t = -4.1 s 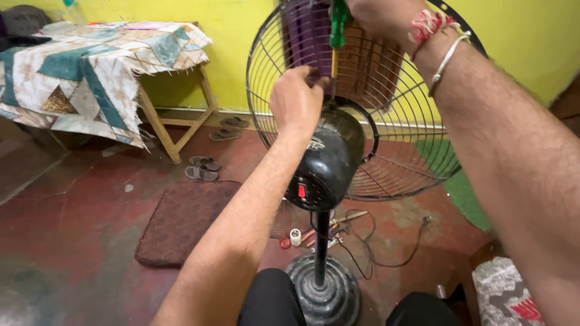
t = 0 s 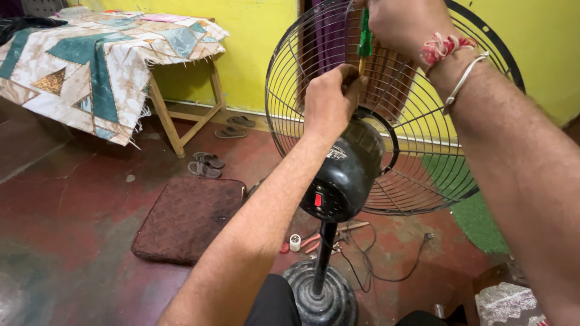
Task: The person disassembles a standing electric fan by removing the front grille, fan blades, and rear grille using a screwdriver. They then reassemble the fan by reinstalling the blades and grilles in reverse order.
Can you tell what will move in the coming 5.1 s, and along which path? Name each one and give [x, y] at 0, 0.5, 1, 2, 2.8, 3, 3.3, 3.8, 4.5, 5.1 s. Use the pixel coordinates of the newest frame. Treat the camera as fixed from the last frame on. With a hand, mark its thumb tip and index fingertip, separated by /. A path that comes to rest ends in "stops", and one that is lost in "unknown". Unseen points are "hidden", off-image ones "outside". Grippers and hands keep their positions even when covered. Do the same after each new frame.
green-handled screwdriver: [364, 48] [363, 46] [364, 52] [363, 53] [361, 55] [361, 53] [364, 58] [368, 51] [376, 44] [384, 39]
left hand: [365, 76]/[358, 73] [355, 79]/[358, 70] [366, 78]/[360, 72] [364, 80]/[360, 73] [359, 81]/[359, 75] [355, 82]/[360, 76] [363, 81]/[360, 77] [369, 55]/[370, 41] [367, 56]/[373, 53] [374, 52]/[374, 53]
right hand: outside/[369, 2] outside outside outside outside outside/[360, 1] outside/[377, 3] outside outside outside

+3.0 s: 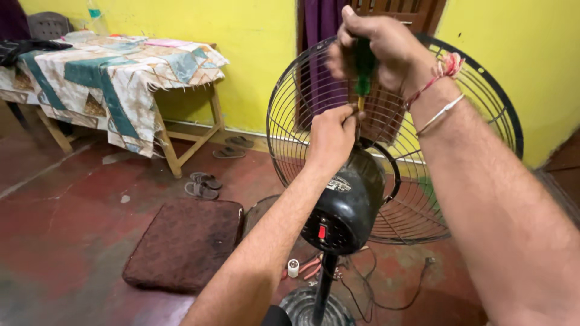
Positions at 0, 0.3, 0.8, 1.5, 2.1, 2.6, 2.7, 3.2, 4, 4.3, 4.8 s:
green-handled screwdriver: [362, 86] [365, 90] [368, 84] [376, 79] [384, 74] [434, 174] [437, 190] [404, 230] [406, 224] [388, 222] [404, 222]
black pedestal fan: [347, 199] [347, 199] [347, 199] [347, 199] [347, 199] [347, 199] [347, 199] [337, 191] [344, 183] [338, 183] [339, 181]
left hand: [356, 112]/[361, 107] [364, 111]/[361, 108] [370, 88]/[370, 75] [368, 89]/[373, 86] [374, 86]/[374, 86] [425, 169]/[415, 158] [426, 180]/[420, 167] [375, 166]/[379, 165] [376, 185]/[335, 134] [368, 181]/[333, 134] [369, 183]/[332, 131]
right hand: [352, 5]/[361, 41] outside/[377, 43] outside/[380, 33] outside/[371, 32] outside/[408, 26] [432, 175]/[447, 166] [430, 191]/[444, 177] [409, 239]/[408, 227] [402, 231]/[411, 224] [392, 225]/[389, 233] [406, 229]/[411, 227]

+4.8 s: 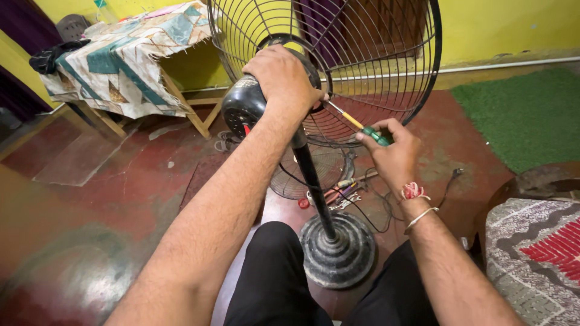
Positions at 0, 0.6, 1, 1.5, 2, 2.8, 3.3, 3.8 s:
left hand: [319, 95]/[263, 49] [299, 87]/[262, 49] [299, 86]/[261, 48] [297, 87]/[264, 51] [299, 86]/[264, 51] [314, 107]/[270, 52] [302, 90]/[268, 52] [296, 78]/[268, 51]
right hand: [361, 132]/[373, 131] [361, 129]/[370, 129] [360, 133]/[369, 134] [361, 127]/[362, 139] [364, 127]/[371, 127] [363, 131]/[373, 136] [367, 127]/[370, 143] [367, 128]/[372, 133]

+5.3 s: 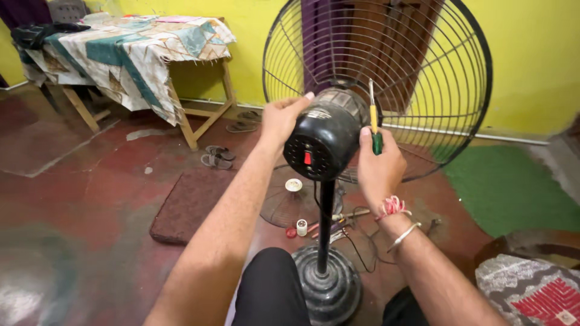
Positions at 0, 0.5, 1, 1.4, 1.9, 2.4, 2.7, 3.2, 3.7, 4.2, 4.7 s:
green-handled screwdriver: [373, 121] [397, 107] [447, 93] [473, 92] [490, 124] [423, 145] [460, 146] [520, 131] [485, 149] [422, 178] [422, 178]
black pedestal fan: [329, 132] [349, 128] [381, 118] [397, 115] [389, 114] [389, 114] [399, 110] [434, 107] [452, 108] [456, 115] [461, 114]
left hand: [313, 96]/[313, 101] [344, 103]/[328, 98] [403, 106]/[352, 103] [448, 125]/[376, 114] [385, 150]/[360, 138] [298, 118]/[268, 111] [324, 123]/[304, 125] [387, 146]/[370, 149] [380, 148]/[393, 155] [413, 123]/[412, 93] [420, 129]/[416, 97]
right hand: [364, 129]/[370, 130] [396, 122]/[392, 122] [453, 107]/[437, 114] [478, 104]/[461, 111] [484, 139]/[473, 146] [401, 144]/[432, 150] [438, 142]/[464, 148] [492, 135]/[511, 142] [462, 156]/[476, 162] [421, 189]/[421, 187] [419, 188]/[419, 186]

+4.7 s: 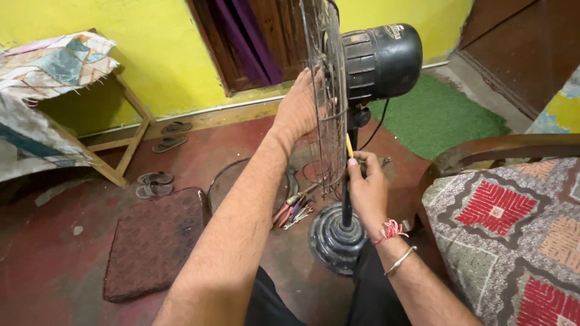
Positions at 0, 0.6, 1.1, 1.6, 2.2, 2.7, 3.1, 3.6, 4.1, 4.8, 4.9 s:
green-handled screwdriver: [350, 149] [349, 152] [354, 145] [355, 142] [351, 145] [346, 144] [348, 143] [347, 142] [363, 138] [350, 143] [349, 144]
left hand: [332, 100]/[318, 68] [328, 107]/[318, 74] [335, 99]/[322, 68] [333, 101]/[325, 72] [325, 99]/[316, 70] [325, 98]/[314, 74] [328, 94]/[316, 72] [325, 97]/[312, 74] [320, 89]/[310, 68] stops
right hand: [350, 161]/[350, 158] [348, 161]/[356, 157] [357, 149]/[358, 161] [356, 150]/[358, 153] [355, 149]/[352, 160] [355, 147]/[345, 161] [351, 146]/[353, 157] [355, 144]/[346, 160] [349, 149]/[352, 159] stops

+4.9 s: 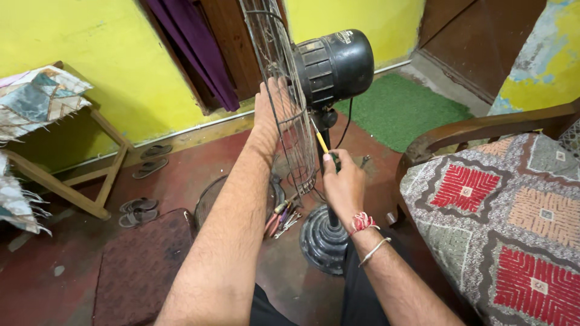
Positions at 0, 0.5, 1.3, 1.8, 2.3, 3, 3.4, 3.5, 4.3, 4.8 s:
green-handled screwdriver: [324, 147] [324, 146] [323, 148] [318, 144] [318, 148] [317, 146] [316, 146] [316, 147] [328, 115] [307, 41]
black pedestal fan: [324, 75] [326, 74] [324, 75] [323, 74] [322, 77] [322, 77] [321, 76] [321, 76] [311, 80] [291, 85]
left hand: [290, 99]/[279, 80] [291, 97]/[279, 79] [293, 102]/[279, 78] [294, 96]/[279, 78] [289, 103]/[278, 84] [286, 96]/[279, 83] [282, 95]/[278, 83] [281, 96]/[277, 84] [287, 102]/[277, 78] [267, 89]/[244, 58]
right hand: [327, 154]/[331, 152] [327, 155]/[330, 153] [325, 154]/[330, 151] [324, 151]/[322, 156] [324, 157]/[319, 162] [323, 148]/[321, 154] [323, 151]/[319, 160] [322, 151]/[317, 162] [326, 125]/[331, 130] [301, 52]/[314, 53]

